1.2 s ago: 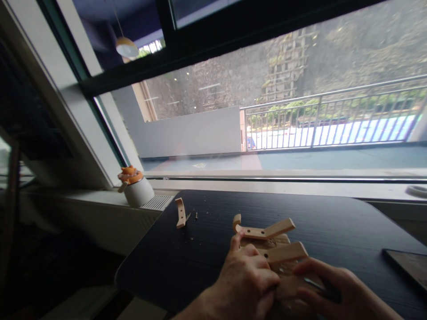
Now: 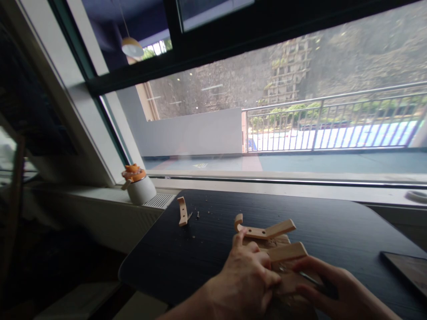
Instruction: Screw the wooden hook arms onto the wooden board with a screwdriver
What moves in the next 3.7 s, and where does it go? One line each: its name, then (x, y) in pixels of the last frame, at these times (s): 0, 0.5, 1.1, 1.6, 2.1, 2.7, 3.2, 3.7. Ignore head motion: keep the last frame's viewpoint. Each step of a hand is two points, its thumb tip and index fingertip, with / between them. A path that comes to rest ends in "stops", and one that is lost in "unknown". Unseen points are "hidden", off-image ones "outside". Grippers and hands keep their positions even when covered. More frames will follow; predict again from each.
dark-handled screwdriver: (320, 284) (320, 285) (319, 285) (320, 287) (330, 276) (324, 276) (325, 284) (327, 292)
curved wooden hook arm: (284, 284) (284, 284) (284, 284) (279, 284) (278, 271) (276, 276) (276, 283) (276, 290)
left hand: (281, 294)/(278, 291) (282, 294)/(280, 289) (277, 285)/(272, 285) (278, 267)/(275, 264) (257, 254)/(259, 255) (248, 251)/(250, 254) (245, 253)/(246, 254) (249, 259)/(251, 260)
right hand: (295, 285)/(291, 277) (296, 285)/(293, 280) (294, 287)/(290, 282) (295, 285)/(293, 283) (298, 273)/(296, 267) (295, 275)/(295, 269) unknown

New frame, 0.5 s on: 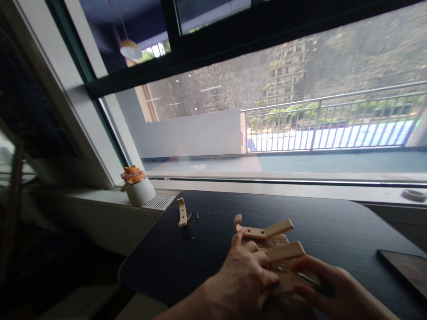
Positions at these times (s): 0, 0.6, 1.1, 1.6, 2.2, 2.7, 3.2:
dark-handled screwdriver: (318, 284) (317, 284) (317, 286) (328, 274) (322, 275) (323, 283) (324, 291)
curved wooden hook arm: (283, 284) (283, 284) (277, 283) (277, 271) (274, 275) (275, 283) (275, 290)
left hand: (280, 293)/(279, 289) (276, 285)/(271, 285) (276, 267)/(273, 264) (256, 254)/(257, 255) (247, 251)/(248, 254) (243, 253)/(245, 254) (248, 259)/(250, 260)
right hand: (294, 285)/(291, 280) (292, 286)/(288, 281) (293, 284)/(291, 283) (296, 272)/(294, 267) (293, 274)/(293, 268) unknown

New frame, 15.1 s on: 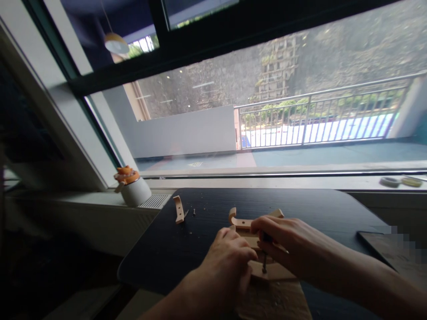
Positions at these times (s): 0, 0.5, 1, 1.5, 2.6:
left hand: (250, 269)/(263, 270) (240, 268)/(253, 268) (253, 288)/(257, 262) (272, 269)/(271, 257) (272, 269)/(273, 266)

